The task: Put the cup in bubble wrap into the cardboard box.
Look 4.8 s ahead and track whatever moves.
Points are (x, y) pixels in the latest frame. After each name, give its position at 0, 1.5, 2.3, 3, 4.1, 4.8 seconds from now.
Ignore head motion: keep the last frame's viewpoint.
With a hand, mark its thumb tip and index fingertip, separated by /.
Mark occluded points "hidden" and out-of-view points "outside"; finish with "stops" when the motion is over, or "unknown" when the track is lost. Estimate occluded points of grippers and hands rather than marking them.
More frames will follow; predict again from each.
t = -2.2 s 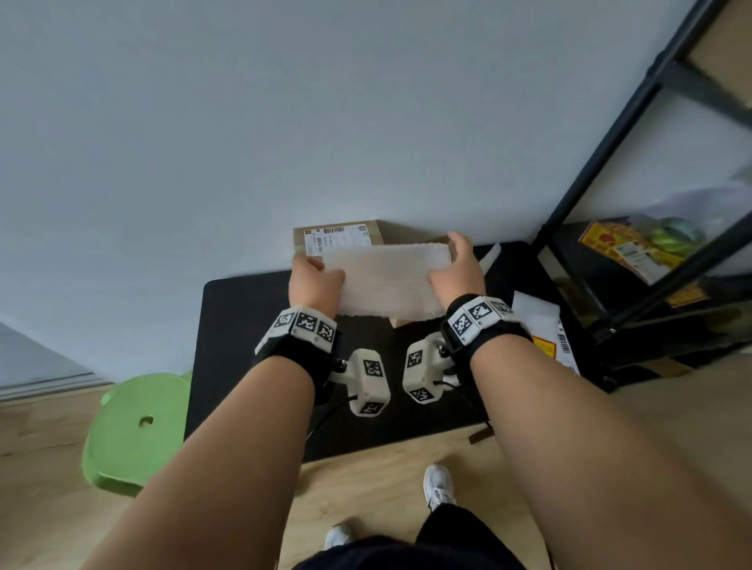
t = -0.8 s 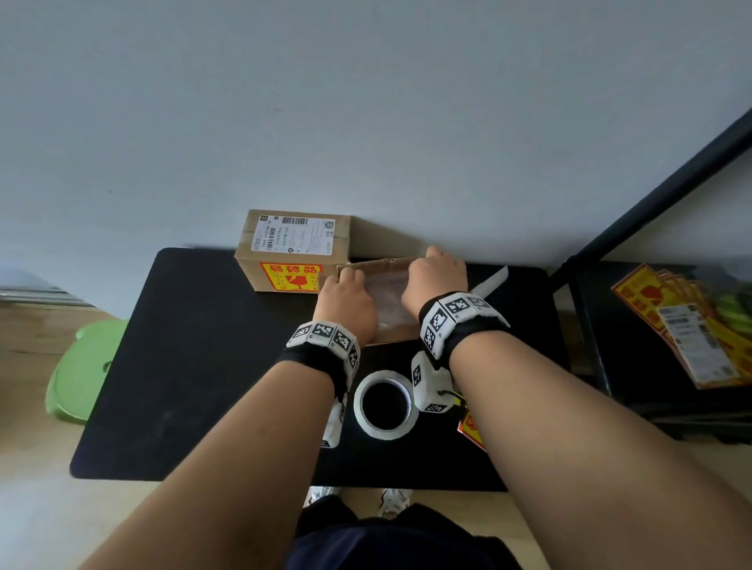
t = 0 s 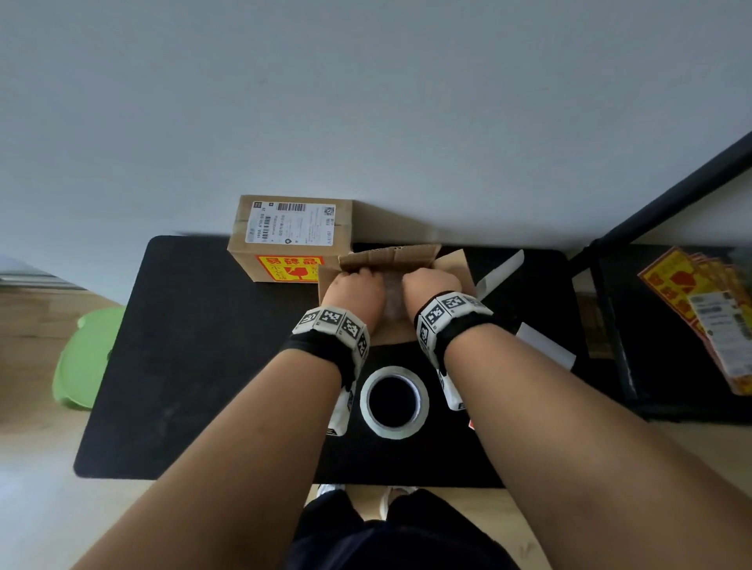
bubble wrap bundle: (394, 296) (380, 298) (297, 384) stops
small plain cardboard box with flaps: (395, 300) (395, 300) (377, 301) (378, 303) (373, 311) (301, 320)
left hand: (371, 286)/(371, 274) (358, 291)/(365, 271) (308, 294)/(294, 273) (343, 329)/(343, 304) (344, 313)/(336, 285) (270, 310)/(269, 284)
right hand: (417, 287)/(412, 290) (406, 290)/(407, 294) (422, 297)/(426, 277) (386, 337)/(403, 315) (413, 316)/(407, 286) (345, 317)/(340, 278)

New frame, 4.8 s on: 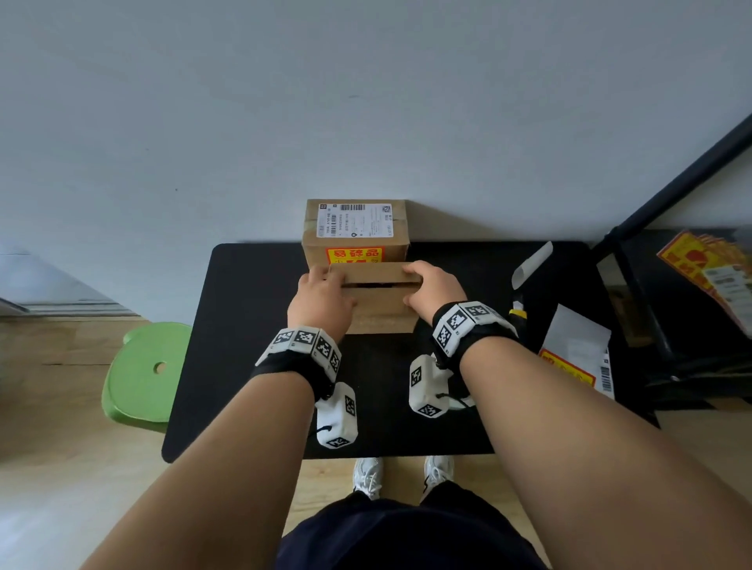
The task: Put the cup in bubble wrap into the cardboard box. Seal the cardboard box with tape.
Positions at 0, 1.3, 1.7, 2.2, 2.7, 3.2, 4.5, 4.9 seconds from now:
small plain cardboard box with flaps: (378, 299) (415, 362) stops
roll of clear tape: (459, 400) (460, 375) (466, 334) (464, 293) (461, 295) (457, 299) (465, 300) (460, 305)
left hand: (348, 292)/(343, 272) (404, 388)/(404, 367) (421, 332)/(434, 345) (450, 282)/(443, 279) (450, 299)/(441, 290) (445, 278)/(438, 277) (455, 298)/(452, 278) (443, 285)/(442, 281)
right hand: (413, 297)/(404, 265) (462, 400)/(453, 400) (476, 347)/(471, 337) (478, 328)/(474, 312) (480, 277)/(468, 295) (470, 300)/(460, 293) (473, 279)/(462, 288) (462, 295)/(452, 287)

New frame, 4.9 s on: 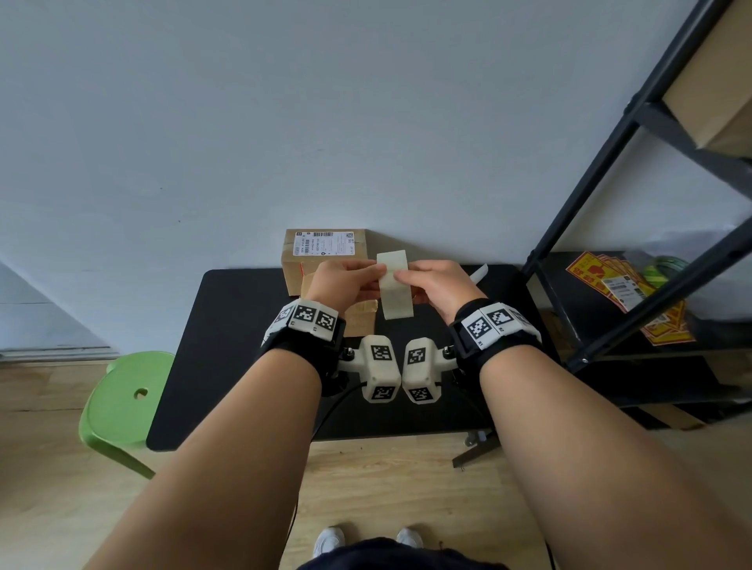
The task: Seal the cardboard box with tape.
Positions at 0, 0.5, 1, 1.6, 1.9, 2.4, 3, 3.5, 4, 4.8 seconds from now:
roll of clear tape: (395, 284) (394, 284) (399, 288) (396, 286) (400, 284) (404, 282) (407, 284) (408, 288) (409, 291) (401, 280)
left hand: (382, 269)/(382, 270) (384, 266)/(384, 266) (394, 277)/(390, 269) (395, 278)/(390, 268) (402, 276)/(396, 263) (406, 274)/(401, 262) (410, 276)/(403, 265) (413, 280)/(405, 268) (412, 281)/(407, 270) (411, 277)/(404, 277)
right hand: (394, 273)/(389, 272) (396, 277)/(392, 279) (406, 275)/(401, 285) (408, 288)/(401, 291) (419, 288)/(409, 288) (424, 287)/(413, 286) (428, 283)/(419, 284) (428, 288)/(421, 288) stops

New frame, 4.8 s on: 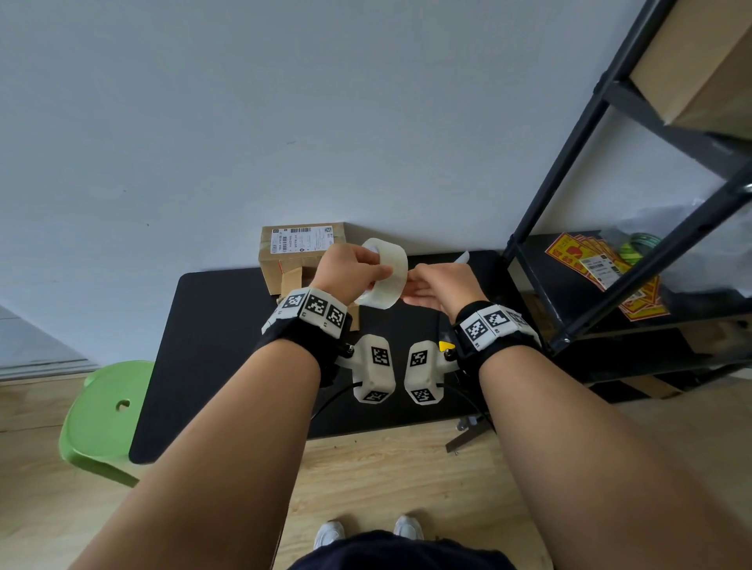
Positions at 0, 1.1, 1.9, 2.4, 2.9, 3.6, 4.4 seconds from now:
roll of clear tape: (381, 273) (385, 273) (389, 278) (394, 281) (393, 281) (393, 287) (391, 292)
left hand: (390, 269)/(383, 269) (393, 277)/(383, 284) (391, 285)/(387, 293) (394, 288)/(386, 295) (394, 282)/(388, 289) (392, 288)/(388, 296) (391, 295)/(382, 307)
right hand: (410, 277)/(403, 281) (414, 281)/(412, 284) (410, 284)/(407, 289) (419, 285)/(412, 290) (416, 287)/(409, 290) (414, 292)/(410, 299) (416, 298)/(410, 307)

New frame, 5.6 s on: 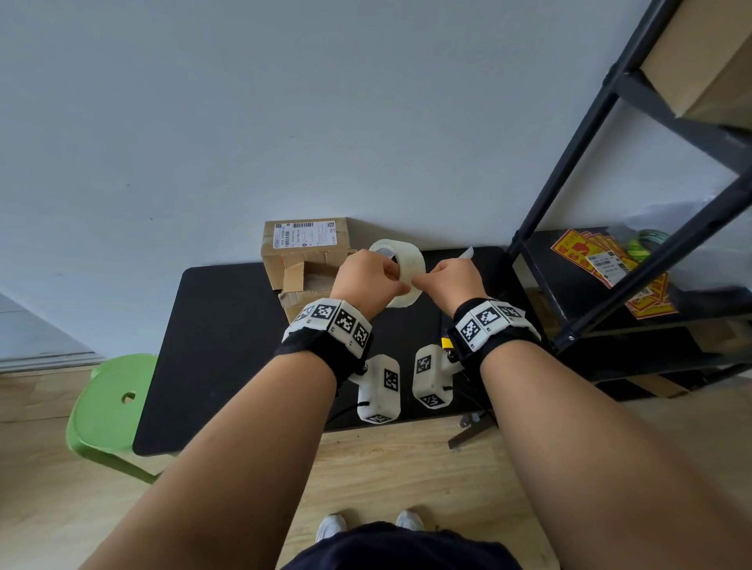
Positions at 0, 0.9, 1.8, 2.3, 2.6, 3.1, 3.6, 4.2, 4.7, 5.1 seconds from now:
roll of clear tape: (397, 273) (398, 271) (398, 271) (411, 266) (412, 272) (403, 252) (381, 222) (377, 229) (380, 245) (379, 242)
yellow and black utility knife: (447, 344) (447, 344) (447, 344) (447, 344) (447, 326) (431, 312) (433, 269) (423, 277) (424, 278) (430, 277)
left hand: (407, 288)/(397, 295) (407, 278)/(394, 287) (406, 276)/(395, 286) (421, 268)/(413, 271) (420, 273)/(413, 276) (409, 252)/(410, 258) (400, 222)/(395, 233) (397, 226)/(395, 239) stops
right hand: (422, 282)/(436, 286) (426, 281)/(430, 286) (421, 281)/(424, 285) (457, 314)/(458, 310) (440, 330)/(461, 318) (450, 316)/(455, 316) (422, 254)/(435, 276) (408, 258)/(422, 283) (413, 260)/(425, 287) (416, 258)/(423, 284)

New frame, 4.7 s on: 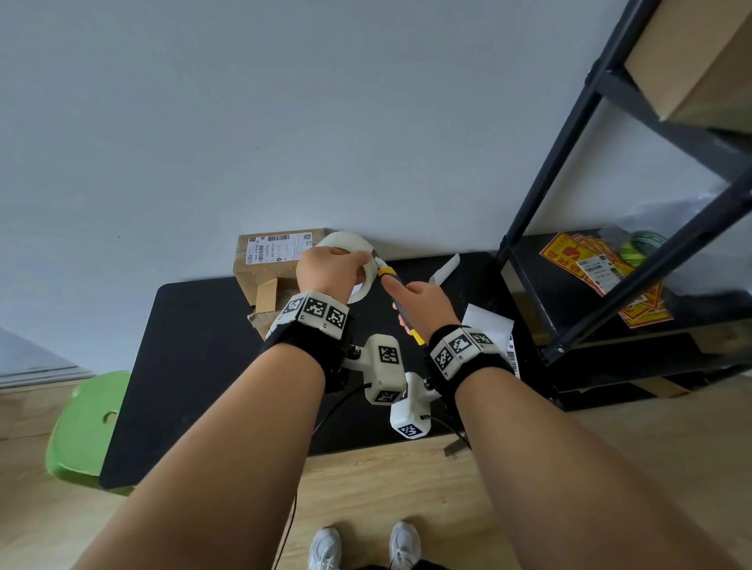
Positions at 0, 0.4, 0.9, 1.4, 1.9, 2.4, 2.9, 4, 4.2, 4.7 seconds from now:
roll of clear tape: (348, 263) (347, 261) (348, 261) (348, 265) (355, 269) (368, 275) (370, 271) (369, 282) (365, 282) (359, 275)
yellow and black utility knife: (397, 297) (402, 297) (401, 297) (398, 285) (413, 301) (418, 348) (407, 341) stops
left hand: (366, 251)/(363, 266) (366, 246)/(360, 261) (370, 250)/(364, 264) (366, 256)/(364, 273) (370, 266)/(363, 278) (378, 276)/(375, 282) (379, 271)/(378, 277) (383, 271)/(376, 283) (375, 265)/(370, 278) (354, 258)/(354, 269)
right hand: (385, 278)/(399, 306) (387, 276)/(397, 303) (387, 273)/(397, 303) (383, 276)/(403, 306) (399, 289)/(414, 315) (427, 346)/(431, 352) (420, 317)/(418, 319) (394, 273)/(398, 279) (401, 276)/(399, 282) (419, 279)/(402, 278)

